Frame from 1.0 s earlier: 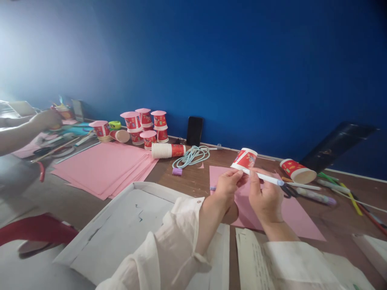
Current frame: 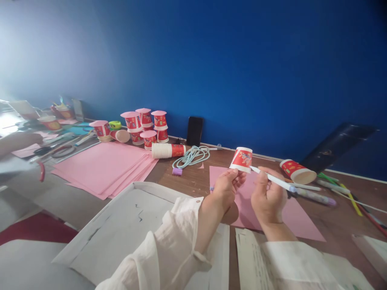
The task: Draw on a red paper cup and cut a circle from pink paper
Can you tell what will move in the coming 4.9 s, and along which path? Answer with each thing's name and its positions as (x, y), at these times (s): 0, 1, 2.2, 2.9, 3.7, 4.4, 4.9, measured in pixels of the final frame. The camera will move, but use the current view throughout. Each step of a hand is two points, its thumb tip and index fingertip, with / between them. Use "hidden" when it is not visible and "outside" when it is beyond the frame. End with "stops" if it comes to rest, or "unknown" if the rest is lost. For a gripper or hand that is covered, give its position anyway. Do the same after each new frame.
red and white paper cup: (242, 160) (241, 157) (265, 164) (262, 164) (253, 165) (236, 169) (232, 172)
white marker with light blue end: (273, 179) (278, 177) (280, 184) (278, 181) (272, 180) (263, 179) (256, 178)
small lavender-blue marker cap: (212, 189) (212, 189) (212, 189) (215, 189) (204, 183) (194, 176) (194, 176)
left hand: (238, 168)/(240, 169) (240, 167)/(240, 169) (250, 175)/(252, 179) (213, 189)/(213, 189) (203, 171)/(203, 167) (235, 175)/(220, 156) (230, 170)/(222, 160)
right hand: (261, 174)/(258, 168) (268, 171)/(264, 166) (263, 172)/(268, 177) (262, 171)/(266, 176) (256, 171)/(260, 174) (249, 171)/(250, 168) (244, 172)/(244, 168)

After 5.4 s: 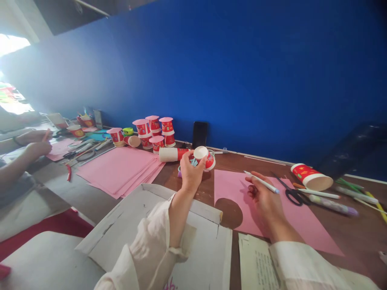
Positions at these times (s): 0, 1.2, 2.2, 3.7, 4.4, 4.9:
red and white paper cup: (204, 159) (219, 164) (247, 166) (232, 166) stops
white marker with light blue end: (262, 182) (261, 181) (268, 187) (251, 190) stops
left hand: (203, 157)/(194, 152) (206, 155)/(208, 157) (238, 177)/(238, 182) (230, 174)/(230, 174) stops
right hand: (251, 177)/(253, 172) (250, 177)/(250, 172) (252, 176)/(254, 177) (241, 183)/(239, 172) stops

